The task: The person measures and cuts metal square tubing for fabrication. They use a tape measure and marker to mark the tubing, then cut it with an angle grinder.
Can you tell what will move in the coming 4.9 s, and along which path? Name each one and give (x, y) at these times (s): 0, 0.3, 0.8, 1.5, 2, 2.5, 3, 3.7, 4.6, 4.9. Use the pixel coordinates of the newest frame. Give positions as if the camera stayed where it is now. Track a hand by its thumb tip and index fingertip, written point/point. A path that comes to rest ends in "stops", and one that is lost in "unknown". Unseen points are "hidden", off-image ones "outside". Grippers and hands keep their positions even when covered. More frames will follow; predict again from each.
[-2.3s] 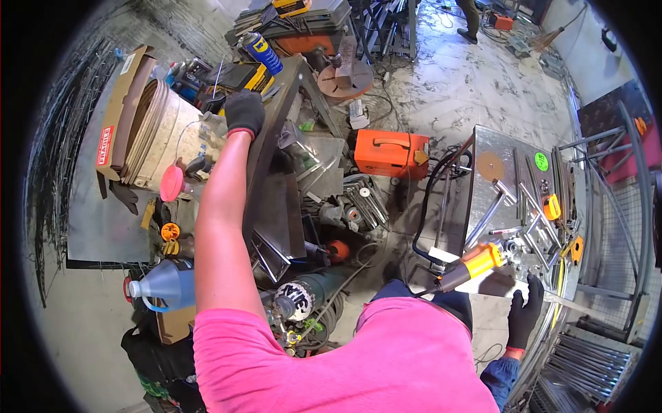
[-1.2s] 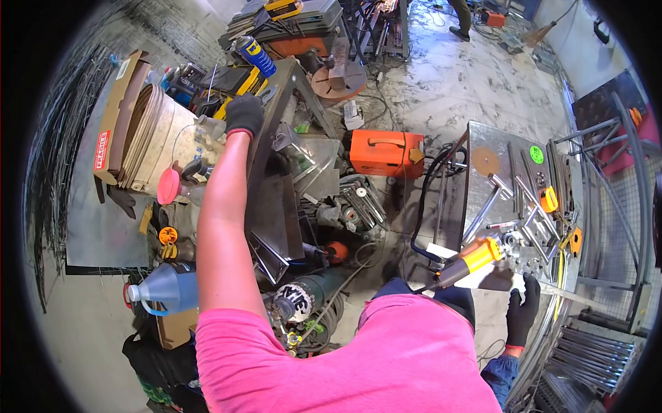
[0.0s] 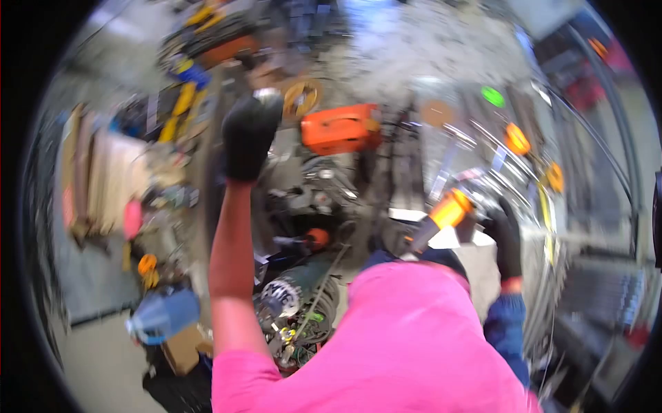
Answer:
brown cutting disc: (301, 98) (462, 201) (483, 190) (483, 187) (483, 189) (485, 190) (486, 192) (486, 191) (484, 189) (479, 188)
small metal lock nut: hidden hidden hidden (456, 168) (470, 176) (482, 183) (494, 191) (484, 189) (485, 189) (479, 188)
left hand: (282, 108)/(277, 105) (457, 222)/(462, 211) (469, 183)/(463, 184) (460, 169)/(464, 157) (480, 179)/(483, 170) (487, 180)/(494, 171) (494, 184)/(499, 175) (480, 192)/(479, 179) (463, 150)/(472, 130) (462, 229)/(455, 193)
right hand: (498, 216)/(494, 199) (483, 210)/(465, 200) (490, 201)/(486, 182) (480, 203)/(488, 170) stops

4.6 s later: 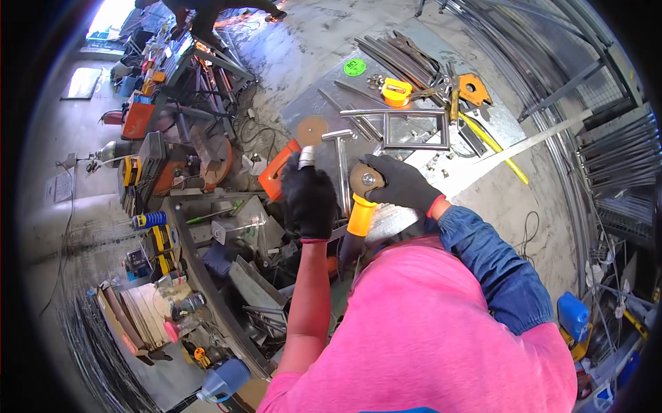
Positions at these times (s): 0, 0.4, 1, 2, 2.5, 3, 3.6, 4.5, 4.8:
orange angle grinder: (360, 219) (363, 213) (335, 217) (328, 268) (328, 255) (277, 256) (294, 259) (305, 275) (311, 307)
brown cutting disc: (367, 180) (366, 180) (314, 178) (289, 228) (296, 218) (245, 235) (261, 240) (270, 256) (270, 299)
long flat metal strip: (494, 160) (494, 160) (494, 160) (494, 160) (494, 160) (494, 160) (494, 160) (494, 160) (454, 186)
small metal lock nut: (368, 180) (366, 180) (312, 178) (289, 229) (295, 218) hidden hidden hidden hidden
left hand: (310, 172)/(303, 151) (376, 225)/(349, 199) (355, 239)/(323, 213) (296, 253)/(257, 226) (322, 285)/(324, 279) (302, 300)/(298, 284) (323, 308)/(319, 295) (333, 293)/(323, 289) (332, 311)/(325, 308)
right hand: (369, 197)/(363, 158) (368, 199)/(364, 159) (338, 205)/(331, 188) (332, 221)/(312, 215) (315, 211)/(310, 207) (283, 267)/(284, 258) (293, 276)/(293, 277) (318, 288)/(313, 274) (346, 209)/(338, 207)

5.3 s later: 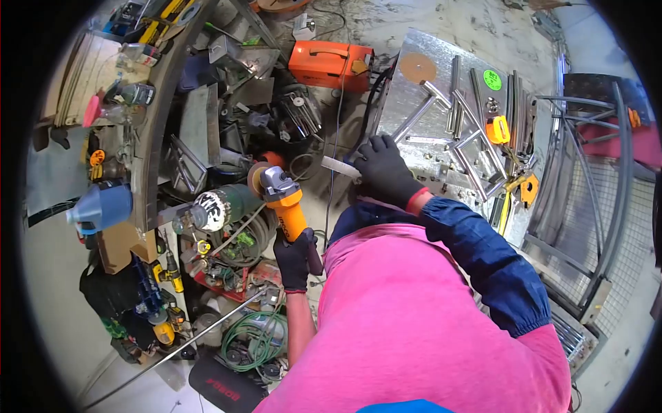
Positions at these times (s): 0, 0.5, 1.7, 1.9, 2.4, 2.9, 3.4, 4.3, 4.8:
orange angle grinder: (291, 217) (280, 218) (330, 216) stops
brown cutting disc: (260, 180) (255, 182) (326, 180) stops
long flat metal strip: (455, 222) (412, 193) (394, 188) stops
left hand: (308, 231)/(299, 226) (297, 236)/(285, 230) (335, 239)/(316, 218) stops
right hand: (362, 178)/(363, 166) (336, 168)/(344, 153) (353, 174)/(358, 161) stops

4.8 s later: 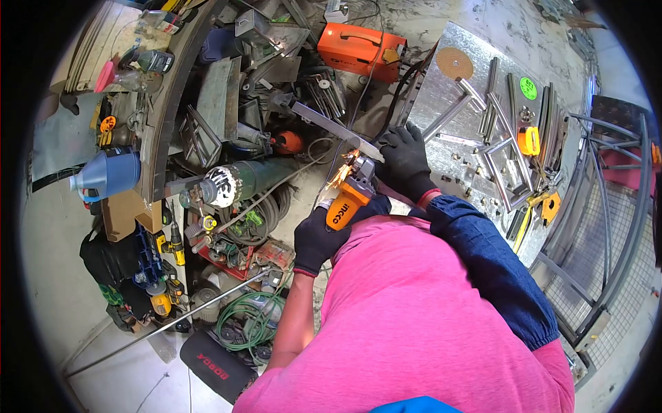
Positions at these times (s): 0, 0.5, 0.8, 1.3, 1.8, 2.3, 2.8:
orange angle grinder: (346, 202) (346, 203) (348, 203) (348, 203) (343, 217) (353, 228) (356, 225)
brown cutting disc: (345, 165) (346, 165) (346, 166) (346, 166) (343, 177) (351, 189) (355, 186)
long flat metal strip: (418, 183) (418, 183) (417, 183) (418, 184) (415, 190) (416, 200) (418, 200)
left hand: (351, 226)/(333, 207) (351, 226)/(334, 208) (352, 228)/(334, 209) (352, 227)/(334, 204) (349, 239)/(331, 214) (359, 249)/(340, 224) (360, 248)/(341, 224)
right hand: (376, 165)/(381, 150) (378, 164)/(381, 150) (381, 163)/(381, 152) (380, 165)/(383, 152) (376, 173)/(382, 152) (381, 183)/(378, 164) (383, 181)/(380, 165)

